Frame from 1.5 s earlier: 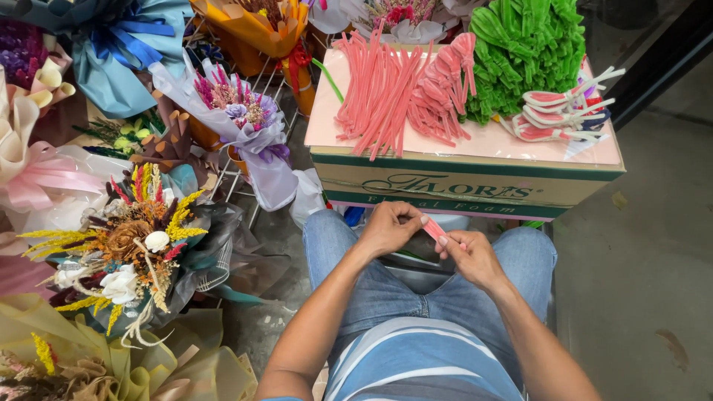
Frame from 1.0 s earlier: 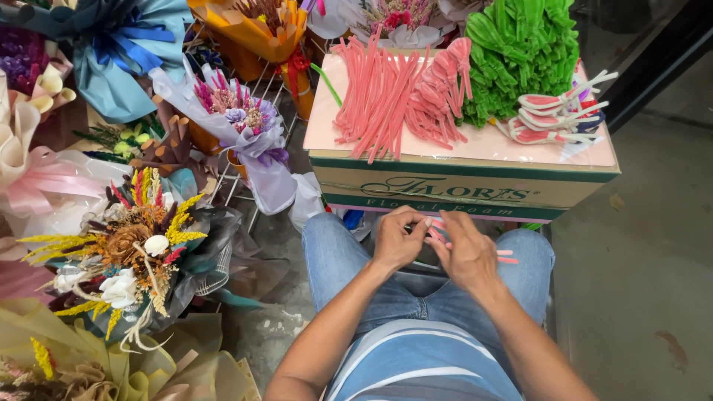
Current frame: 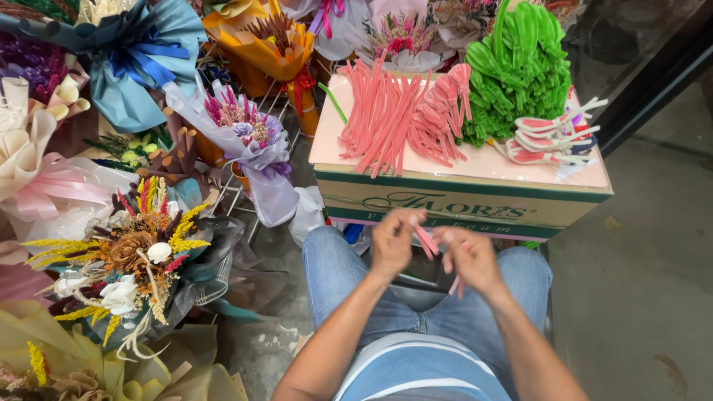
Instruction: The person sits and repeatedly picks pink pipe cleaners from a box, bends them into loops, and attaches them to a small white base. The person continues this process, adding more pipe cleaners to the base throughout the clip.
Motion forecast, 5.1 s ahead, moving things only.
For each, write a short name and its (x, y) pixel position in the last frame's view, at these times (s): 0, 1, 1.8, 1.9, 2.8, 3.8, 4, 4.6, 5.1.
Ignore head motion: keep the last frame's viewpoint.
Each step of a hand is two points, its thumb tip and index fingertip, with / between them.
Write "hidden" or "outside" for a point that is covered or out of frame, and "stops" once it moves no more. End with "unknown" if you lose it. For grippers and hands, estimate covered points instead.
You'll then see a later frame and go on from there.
bunch of short folded pink pipe cleaners: (427, 242) hidden (438, 251) (438, 247) (434, 251) (437, 256) (435, 242) (435, 249) (434, 255)
left hand: (414, 214)/(422, 219) (435, 253)/(435, 256) (439, 242)/(442, 240) (436, 241)/(438, 241) (432, 242)/(434, 243) (430, 239)/(431, 242) (432, 234)/(431, 236) (434, 244)/(426, 250) (426, 239)/(419, 250)
right hand: (448, 238)/(432, 237) (442, 254)/(450, 261) (442, 228)/(438, 225) (443, 228)/(439, 225) (437, 248)/(431, 243) (437, 245)/(427, 254) (437, 255)/(445, 223) (436, 249)/(431, 253) (438, 261)/(432, 273)

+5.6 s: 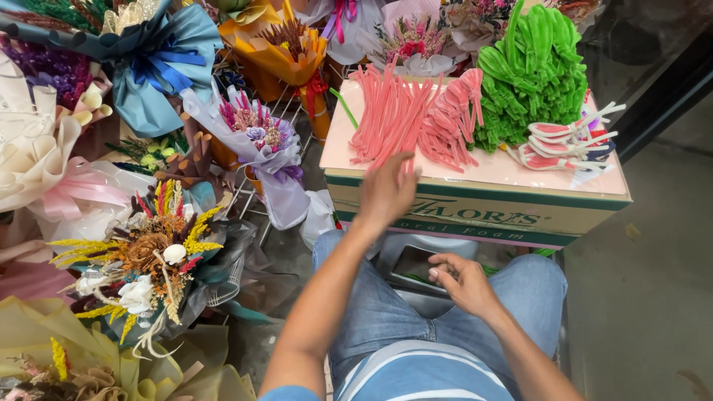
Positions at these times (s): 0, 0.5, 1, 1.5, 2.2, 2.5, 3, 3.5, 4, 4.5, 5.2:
bunch of short folded pink pipe cleaners: hidden hidden hidden hidden hidden hidden hidden hidden hidden (427, 248) (439, 238)
long pink pipe cleaner: hidden hidden hidden hidden hidden hidden hidden (416, 157) (458, 198) (463, 258) (466, 258)
left hand: (416, 172)/(415, 153) (389, 145)/(389, 146) (393, 150)/(400, 155) (398, 118)/(389, 123) (394, 101)/(382, 113) (389, 104)/(380, 114) (405, 133)/(406, 141) (387, 124)/(392, 130) (436, 244)/(439, 248) (439, 224)/(444, 211) (444, 243)/(444, 230)
right hand: (433, 272)/(429, 260) (435, 282)/(429, 276) (436, 280)/(430, 276) (440, 277)/(434, 273) (441, 278)/(434, 273) (439, 278)/(433, 273) (437, 205)/(427, 202) (418, 172)/(415, 176) (443, 172)/(431, 163) (427, 260)/(429, 252) (427, 264)/(431, 257)

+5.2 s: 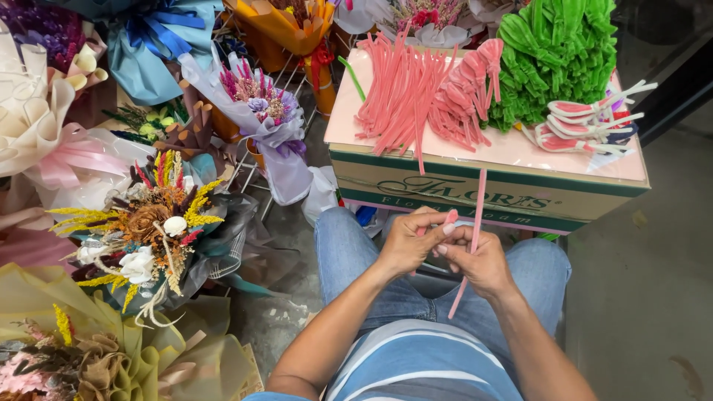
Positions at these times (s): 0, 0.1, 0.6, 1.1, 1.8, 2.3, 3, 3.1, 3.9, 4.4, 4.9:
bunch of short folded pink pipe cleaners: (448, 222) (445, 219) (446, 226) (444, 224) (449, 220) (454, 226) (460, 231) (459, 234) (454, 235) (455, 238) (422, 198)
long pink pipe cleaner: (475, 243) (478, 242) (484, 241) (486, 242) (489, 235) (486, 240) (494, 233) (494, 234) (494, 231) (479, 233) (477, 254)
left hand: (454, 227)/(454, 214) (451, 230)/(450, 211) (445, 228)/(449, 217) (440, 236)/(443, 230) (449, 228)/(447, 219) (450, 223)/(452, 216) (450, 232)/(453, 230) (449, 229)/(453, 228) (445, 238)/(448, 240) (451, 242)/(451, 243) (416, 199)/(419, 199)
right hand: (434, 248)/(438, 240) (440, 247)/(445, 241) (448, 242)/(450, 237) (449, 242)/(451, 237) (457, 233)/(454, 222) (451, 246)/(450, 242) (462, 228)/(459, 230) (462, 230)/(460, 232) (464, 233)/(461, 233) (455, 240)/(452, 242) (473, 254)/(458, 246)

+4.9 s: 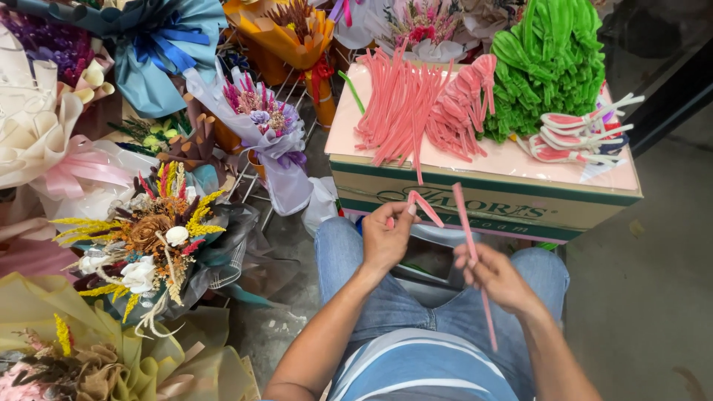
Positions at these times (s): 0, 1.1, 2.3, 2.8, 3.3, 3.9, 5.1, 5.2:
bunch of short folded pink pipe cleaners: (419, 206) (452, 245) (452, 243) (466, 259) (424, 259) (441, 251) (439, 244) (447, 233)
long pink pipe cleaner: (475, 262) (449, 232) (444, 236) (479, 236) (424, 271) (442, 261) (441, 256) (438, 255)
left hand: (413, 208)/(417, 208) (450, 242)/(455, 249) (450, 251)/(438, 263) (441, 243)/(452, 232) (424, 203)/(454, 200) (444, 228)/(441, 216) (446, 223)/(439, 218) (453, 228)/(447, 224)
right hand: (470, 262)/(455, 253) (459, 241)/(457, 231) (459, 246)/(450, 236) (485, 239)/(477, 242) (431, 268)/(425, 267) (451, 260)/(445, 259) (444, 258)/(439, 254) (441, 254)/(436, 250)

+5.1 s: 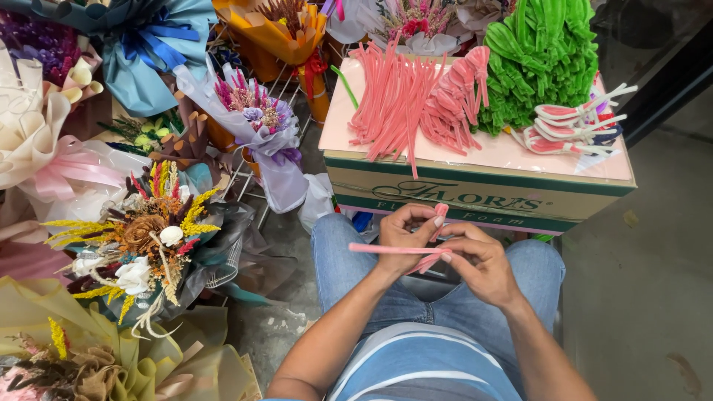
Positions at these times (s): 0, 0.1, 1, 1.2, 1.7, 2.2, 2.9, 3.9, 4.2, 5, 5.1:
bunch of short folded pink pipe cleaners: (436, 239) (443, 229) (443, 248) (443, 248) (441, 254) (445, 247) (441, 244) (446, 254) (483, 240) (448, 238) (446, 240)
long pink pipe cleaner: (437, 252) (434, 251) (443, 251) (443, 251) (441, 256) (441, 249) (444, 245) (445, 258) (506, 225) (452, 224) (449, 224)
left hand: (442, 218)/(435, 214) (449, 223)/(443, 219) (436, 220)/(441, 217) (433, 221)/(439, 219) (433, 218)/(435, 220) (451, 231)/(449, 225) (437, 222)/(438, 225) (435, 228)/(437, 222) (393, 195)/(396, 190) (448, 224)/(439, 216) (450, 225)/(445, 214)
right hand: (441, 253)/(436, 249) (437, 250)/(432, 245) (449, 256)/(442, 254) (448, 258)/(441, 257) (448, 262)/(441, 264) (445, 256)/(440, 257) (450, 251)/(444, 250) (455, 259)/(448, 260) (511, 235)/(507, 231) (456, 229)/(452, 224) (455, 232)/(451, 228)

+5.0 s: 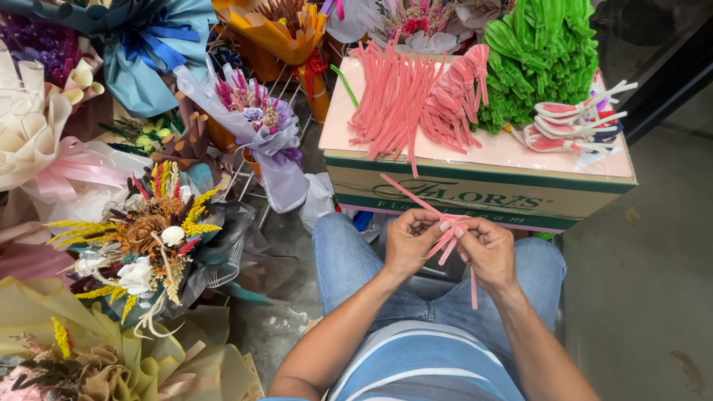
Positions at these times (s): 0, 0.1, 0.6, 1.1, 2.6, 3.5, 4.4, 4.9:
bunch of short folded pink pipe cleaners: (449, 236) (446, 238) (450, 238) (446, 239) (424, 225) (450, 258) (469, 240) (470, 230)
long pink pipe cleaner: (452, 223) (450, 223) (450, 226) (446, 225) (421, 220) (472, 232) (481, 211) (505, 204)
left hand: (449, 223)/(439, 214) (451, 224)/(446, 213) (448, 231)/(446, 236) (449, 232)/(448, 234) (425, 216)/(427, 223) (450, 259)/(459, 254) (467, 232)/(462, 262) (472, 238)/(475, 248)
right hand: (457, 227)/(453, 223) (456, 230)/(452, 227) (460, 233)/(457, 226) (454, 232)/(456, 224) (460, 270)/(449, 235) (493, 201)/(468, 189) (470, 222)/(462, 223) (480, 220)/(472, 221)

